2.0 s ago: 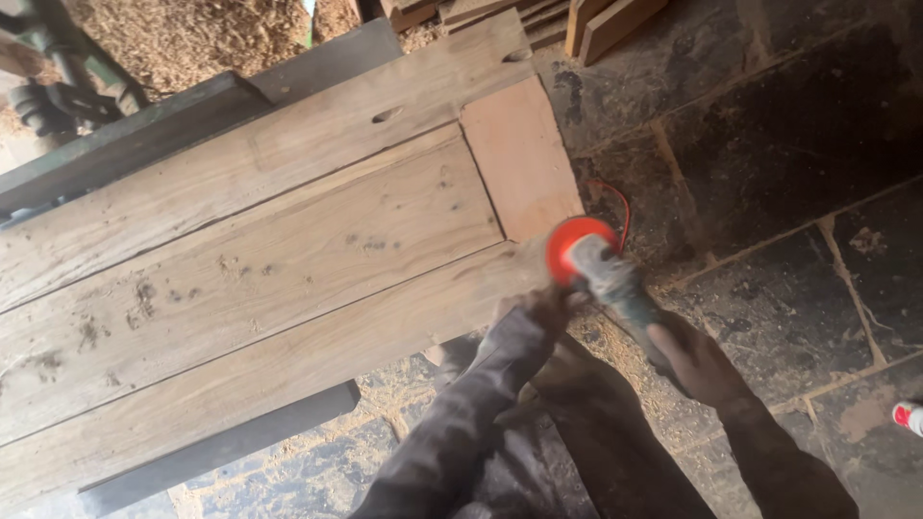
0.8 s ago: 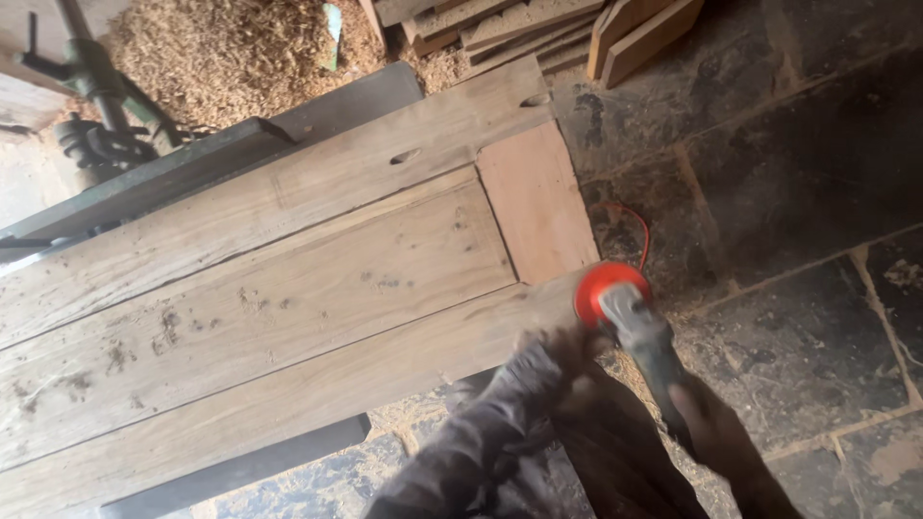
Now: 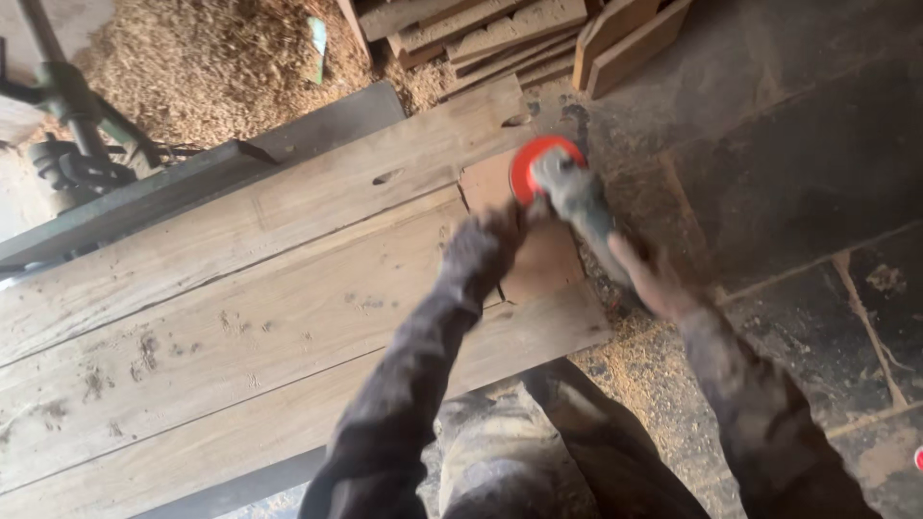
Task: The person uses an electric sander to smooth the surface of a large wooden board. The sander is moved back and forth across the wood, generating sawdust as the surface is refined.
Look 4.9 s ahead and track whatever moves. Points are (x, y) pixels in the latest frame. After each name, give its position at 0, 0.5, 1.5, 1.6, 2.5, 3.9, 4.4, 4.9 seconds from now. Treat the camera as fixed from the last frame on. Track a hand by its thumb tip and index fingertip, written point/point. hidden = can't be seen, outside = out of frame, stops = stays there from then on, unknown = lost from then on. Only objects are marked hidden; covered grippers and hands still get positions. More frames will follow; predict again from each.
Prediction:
electric sander with red disc: (575, 195) (635, 347) (605, 296) (618, 322) (536, 194) (414, 373) (393, 362) (484, 351)
left hand: (522, 215)/(513, 217) (595, 365)/(579, 354) (564, 310)/(560, 301) (580, 344)/(572, 337) (493, 219)/(482, 219) (386, 414)/(375, 412) (360, 416)/(354, 397) (441, 385)/(432, 371)
right hand: (619, 243)/(618, 234) (671, 406)/(665, 391) (650, 350)/(642, 325) (660, 378)/(656, 356) (576, 236)/(583, 236) (461, 402)/(482, 368) (442, 396)/(459, 357) (530, 396)/(536, 367)

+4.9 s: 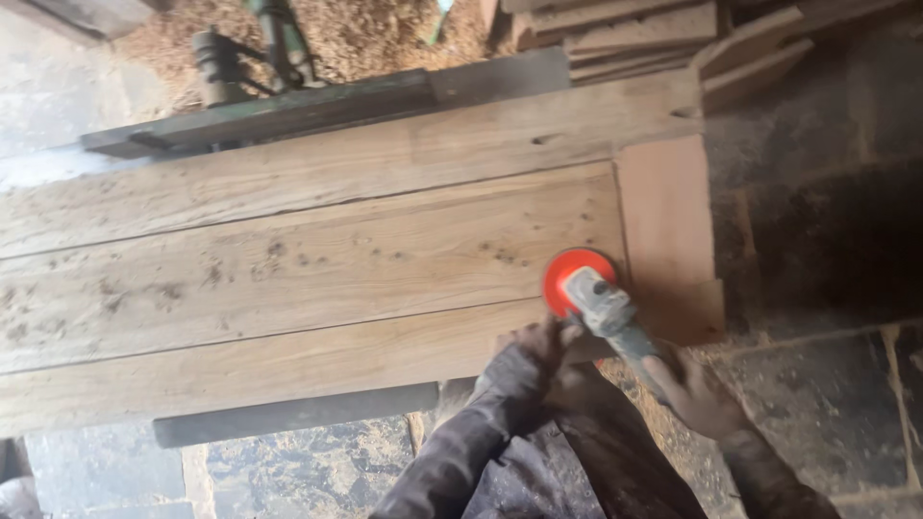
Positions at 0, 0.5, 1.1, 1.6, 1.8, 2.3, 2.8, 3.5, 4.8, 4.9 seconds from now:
electric sander with red disc: (609, 313) (383, 329) (548, 295) (647, 323) (646, 281) (611, 209) (341, 255) (418, 234) (532, 217) (542, 217)
left hand: (571, 334)/(555, 323) (360, 365)/(359, 373) (518, 314)/(499, 312) (610, 329)/(589, 317) (598, 290)/(591, 278) (574, 219)/(551, 217) (302, 316)/(316, 278) (390, 258)/(378, 265) (499, 234)/(480, 239) (508, 233)/(491, 238)
right hand: (650, 363)/(648, 340) (418, 351)/(440, 324) (588, 349)/(593, 318) (677, 379)/(675, 368) (673, 334)/(668, 331) (642, 253)/(655, 245) (374, 278)/(404, 258) (455, 262)/(479, 253) (572, 253)/(585, 240) (582, 254)/(595, 241)

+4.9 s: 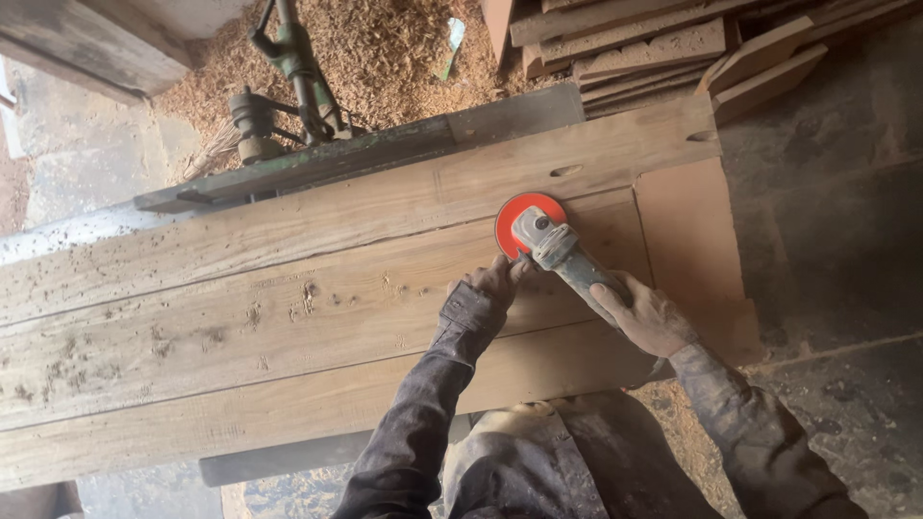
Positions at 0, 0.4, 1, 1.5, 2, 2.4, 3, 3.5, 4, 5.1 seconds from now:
electric sander with red disc: (557, 251) (589, 249) (634, 241) (682, 234) (579, 261) (420, 272) (574, 250) (614, 241) (668, 232) (611, 262)
left hand: (523, 268)/(506, 271) (551, 263)/(532, 266) (600, 249)/(578, 248) (653, 241)/(628, 236) (538, 286)/(525, 279) (386, 324)/(398, 288) (542, 269)/(522, 273) (582, 257)/(558, 262) (634, 243)/(609, 242) (568, 283)/(554, 280)
right hand: (596, 289)/(609, 273) (626, 290)/(634, 275) (670, 286)/(675, 271) (720, 284)/(721, 270) (618, 302)/(625, 284) (462, 296)/(481, 280) (617, 288)/(626, 275) (654, 281)/(658, 269) (706, 277)/(705, 271) (650, 305)/(651, 296)

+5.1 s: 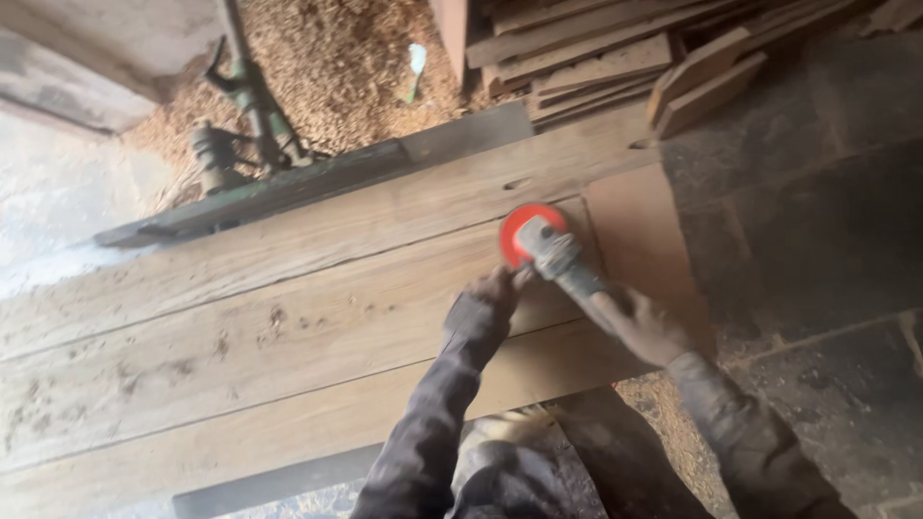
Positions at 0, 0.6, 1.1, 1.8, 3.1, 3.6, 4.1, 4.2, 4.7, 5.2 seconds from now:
electric sander with red disc: (560, 259) (403, 326) (589, 298) (504, 329) (618, 307) (547, 340) (391, 396) (404, 388) (499, 356) (606, 336)
left hand: (518, 283)/(506, 282) (363, 379)/(378, 342) (553, 322)/(539, 317) (468, 372)/(466, 357) (576, 335)/(560, 330) (513, 376)/(499, 368) (374, 438)/(371, 420) (383, 432)/(382, 416) (475, 384)/(460, 383) (574, 363)/(553, 350)
right hand: (598, 298)/(603, 291) (435, 347)/(457, 323) (634, 340)/(636, 324) (552, 364)/(563, 345) (663, 349)/(665, 334) (595, 376)/(601, 356) (427, 422)/(447, 394) (441, 414)/(460, 387) (540, 388)/(555, 369) (648, 376)/(650, 361)

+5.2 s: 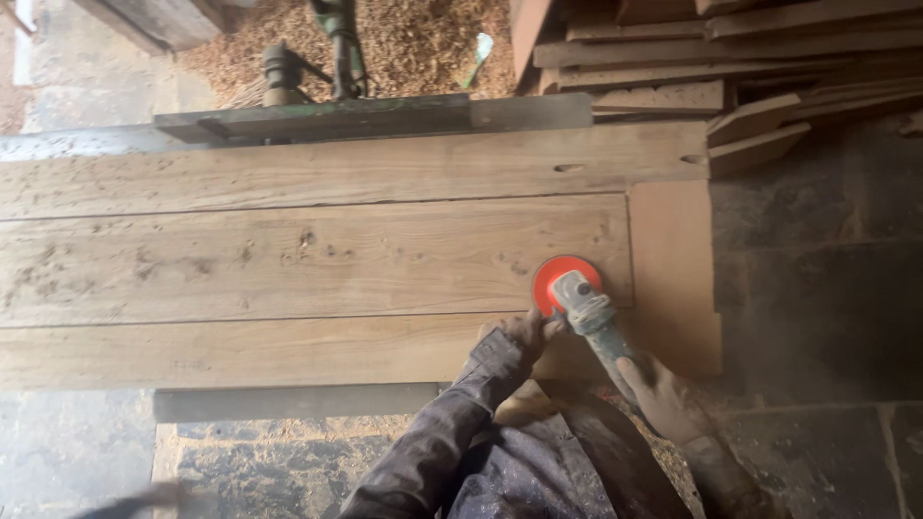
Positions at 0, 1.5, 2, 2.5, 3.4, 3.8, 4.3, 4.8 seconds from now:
electric sander with red disc: (593, 316) (410, 316) (490, 325) (548, 338) (541, 319) (364, 293) (474, 286) (580, 305)
left hand: (557, 330)/(538, 317) (377, 354)/(378, 339) (455, 347)/(444, 341) (515, 353)/(499, 343) (498, 351)/(491, 332) (329, 334)/(336, 309) (440, 306)/(427, 300) (545, 315)/(527, 305)
right hand: (624, 362)/(629, 354) (441, 351)/(462, 341) (522, 363)/(539, 350) (581, 382)/(591, 370) (573, 366)/(588, 354) (396, 318)/(426, 311) (502, 320)/(521, 316) (607, 353)/(616, 349)

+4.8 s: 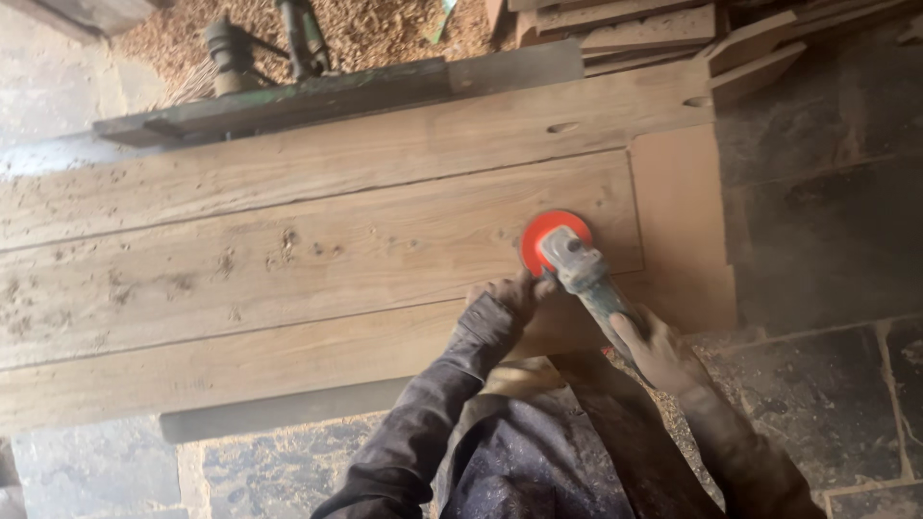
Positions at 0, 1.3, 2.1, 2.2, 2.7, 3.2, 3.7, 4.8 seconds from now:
electric sander with red disc: (583, 272) (407, 260) (416, 351) (429, 368) (346, 394) (147, 428) (189, 415) (380, 359)
left hand: (549, 290)/(528, 281) (377, 295)/(371, 289) (382, 381)/(372, 387) (394, 397)/(384, 406) (319, 423)/(319, 428) (123, 477)/(141, 454) (166, 444)/(168, 447) (343, 382)/(333, 384)
right hand: (617, 318)/(624, 310) (445, 286)/(471, 276) (450, 391)/(470, 361) (464, 405)/(479, 374) (381, 419)/(404, 390) (160, 456)/(206, 422) (200, 450)/(245, 422) (410, 400)/(438, 378)

